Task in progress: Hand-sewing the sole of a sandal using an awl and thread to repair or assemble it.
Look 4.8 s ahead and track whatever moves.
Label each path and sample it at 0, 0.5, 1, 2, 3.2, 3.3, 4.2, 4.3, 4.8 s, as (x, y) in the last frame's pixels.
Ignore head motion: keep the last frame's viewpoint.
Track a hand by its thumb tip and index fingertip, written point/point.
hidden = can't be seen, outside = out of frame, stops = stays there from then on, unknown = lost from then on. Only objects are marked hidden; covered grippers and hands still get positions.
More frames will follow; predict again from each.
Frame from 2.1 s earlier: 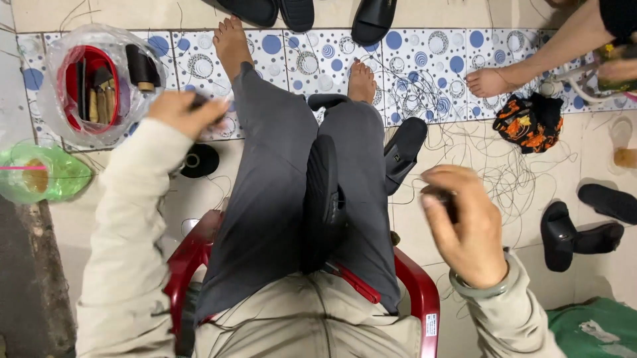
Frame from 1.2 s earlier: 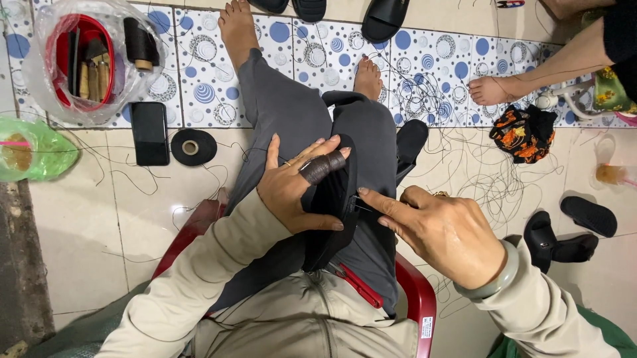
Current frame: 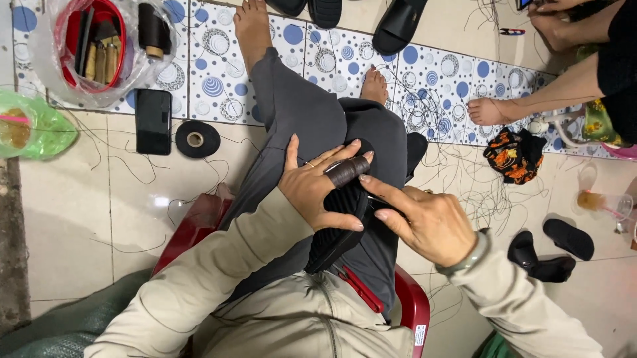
sewing awl: (378, 200) (384, 207) (382, 207) (388, 198) (413, 206) (436, 194) (375, 206) (388, 213) (369, 204)
black sewing thread: (325, 176) (338, 189) (352, 202) (359, 181) (359, 153) (388, 197) (393, 198) hidden hidden
left hand: (365, 228)/(370, 158) (339, 211)/(315, 209) (348, 214)/(347, 170) (356, 236)/(348, 176) (321, 42)/(335, 60) (288, 72)/(287, 81) (361, 228)/(371, 153) stops
right hand: (380, 217)/(369, 181) (390, 218)/(378, 190) (396, 220)/(378, 198) (367, 224)/(382, 224) (390, 198)/(400, 206) (416, 203)/(417, 185) (404, 231)/(382, 198) (388, 225)/(381, 192) (376, 213)/(363, 184)

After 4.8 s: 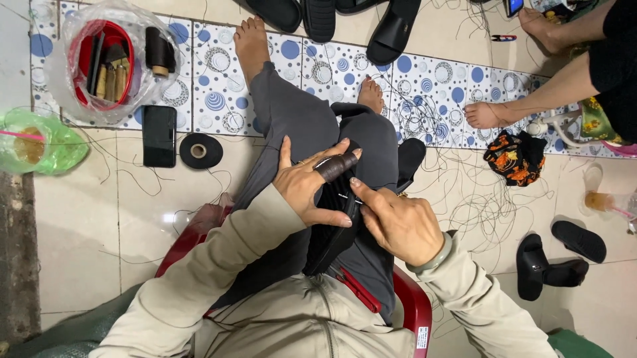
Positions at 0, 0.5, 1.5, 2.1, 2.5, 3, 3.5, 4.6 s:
black slide sandal: (333, 207) (340, 207) (352, 209) (363, 226) (363, 226) (363, 226) (363, 226) (372, 229)
sewing awl: (358, 202) (366, 207) (400, 219) (409, 295) (385, 262) (377, 293) (409, 238) (463, 238)
red thread snips: (357, 290) (357, 290) (357, 290) (357, 290) (357, 290) (359, 284) (392, 225) (441, 220)
black sewing thread: hidden hidden (279, 207) (370, 232) (360, 209) (366, 210) (373, 211) (383, 214)
left hand: (354, 226)/(356, 157) (330, 221)/(338, 206) (347, 240)/(334, 202) (350, 181)/(329, 207) (308, 35)/(324, 38) (306, 164)/(306, 129) (380, 191)/(354, 198) (376, 214)/(377, 206)
right hand: (366, 211)/(352, 183) (366, 214)/(359, 188) (385, 219)/(390, 214) (383, 296)/(386, 302) (369, 248)/(372, 265) (363, 297)/(370, 293) (380, 233)/(392, 210) (428, 228)/(437, 209)

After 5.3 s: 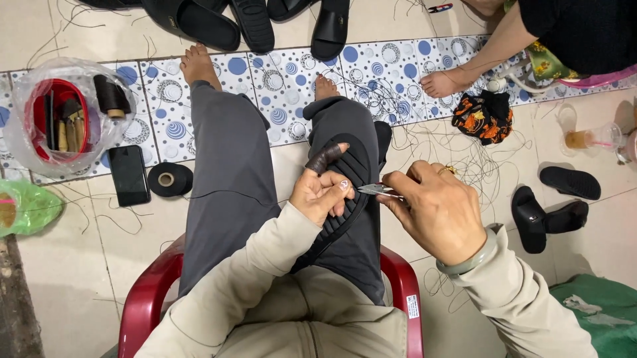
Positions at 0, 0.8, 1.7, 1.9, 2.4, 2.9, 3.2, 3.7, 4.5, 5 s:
black slide sandal: (338, 199) (287, 197) (292, 166) (290, 168) (290, 164) (289, 159) (292, 159) (301, 167) stops
sewing awl: hidden hidden (310, 205) (312, 209) (295, 231) (296, 232) (299, 230) (308, 244) (306, 244) (304, 238)
red thread snips: (378, 190) (347, 273) hidden hidden (345, 272) stops
black sewing thread: (244, 197) hidden hidden hidden hidden hidden hidden hidden (279, 315) (229, 226)
left hand: (348, 181)/(347, 171) (285, 143)/(263, 152) (291, 241)/(263, 195) (291, 239)/(265, 197) (298, 249)/(269, 195) (282, 235)/(269, 202) (280, 239)/(269, 202) (280, 258)/(272, 221) (281, 324)/(287, 297) (271, 250)/(268, 237)
right hand: (384, 200)/(388, 187) (360, 278)/(347, 263) (287, 210)/(309, 163) (291, 214)/(304, 172) (323, 247)/(299, 224) (327, 244)/(298, 224) (311, 239)/(292, 214) (314, 258)/(307, 228) (313, 246)/(317, 240) (309, 251)/(300, 221)

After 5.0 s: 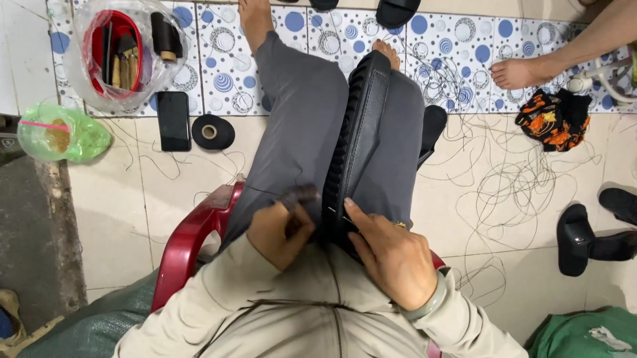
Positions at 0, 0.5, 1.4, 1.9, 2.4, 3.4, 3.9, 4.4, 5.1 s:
black slide sandal: (358, 141) (356, 141) (350, 140) (350, 140) (350, 140) (351, 135) (350, 133) (345, 140) (345, 140)
sewing awl: (350, 221) (413, 247) (612, 217) outside outside (347, 213) (349, 216) (352, 219) (346, 213)
black sewing thread: (274, 194) (267, 199) (249, 206) hidden hidden (370, 203) hidden hidden (286, 219)
left hand: (311, 225)/(311, 212) (347, 238)/(332, 185) (184, 212)/(173, 206) (142, 194)/(128, 186) unknown
right hand: (354, 235)/(350, 203) (427, 264)/(396, 215) (608, 136)/(606, 141) outside outside (371, 228)/(349, 203) (368, 219)/(330, 189) (344, 241)/(342, 195) (349, 225)/(358, 215)

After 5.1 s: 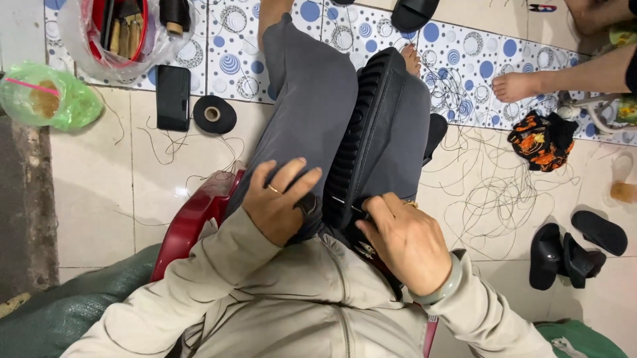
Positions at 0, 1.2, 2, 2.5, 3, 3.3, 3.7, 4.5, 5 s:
black slide sandal: (364, 137) (364, 137) (372, 135) (371, 132) (361, 131) (361, 131) (361, 131) (367, 129) (367, 124)
sewing awl: (360, 211) (420, 224) (380, 229) (368, 227) (611, 245) (445, 214) (435, 205) (358, 201) (361, 203)
black sewing thread: (311, 211) (384, 209) (384, 207) (350, 215) (366, 215) (365, 211) (320, 166) (274, 143) (274, 143)
left hand: (313, 190)/(313, 195) (300, 230)/(281, 234) (347, 223)/(319, 237) (348, 219)/(320, 235) (307, 246)/(272, 240) (311, 84)/(320, 83) (264, 35)/(286, 49) (344, 218)/(340, 158) (332, 216)/(335, 160)
right hand: (361, 223)/(372, 214) (400, 228)/(400, 234) (372, 227)/(361, 217) (355, 227)/(353, 219) (599, 246)/(615, 253) (411, 210)/(415, 222) (405, 206)/(409, 223) (381, 219)/(363, 194) (377, 211)/(347, 179)

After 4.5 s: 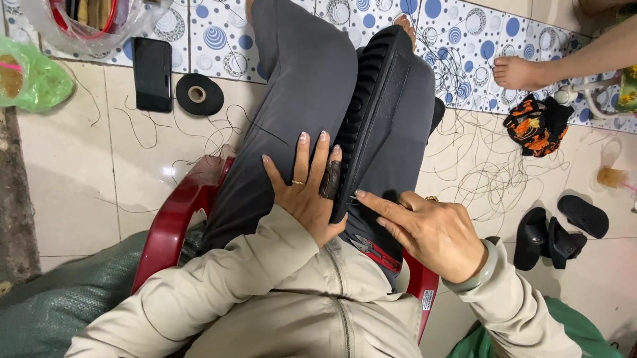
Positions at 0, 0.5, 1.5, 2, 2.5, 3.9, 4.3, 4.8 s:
sewing awl: (358, 199) (361, 201) (366, 205) (358, 201) (394, 247) (402, 206) (448, 191) (369, 191)
black sewing thread: (267, 131) (267, 131) (322, 198) (336, 192) (387, 196) (374, 194) (333, 157) (391, 165)
left hand: (341, 213)/(339, 151) (328, 210)/(333, 153) (333, 217)/(321, 204) (329, 210)/(337, 175) (349, 222)/(348, 187) (339, 196)/(362, 194) (285, 6)/(315, 24) (319, 182)/(313, 124)
right hand: (382, 218)/(363, 192) (378, 209)/(347, 175) (368, 214)/(363, 182) (360, 208)/(359, 179) (412, 251)/(426, 265) (429, 210)/(423, 179) (410, 195)/(420, 216) (395, 213)/(381, 186)

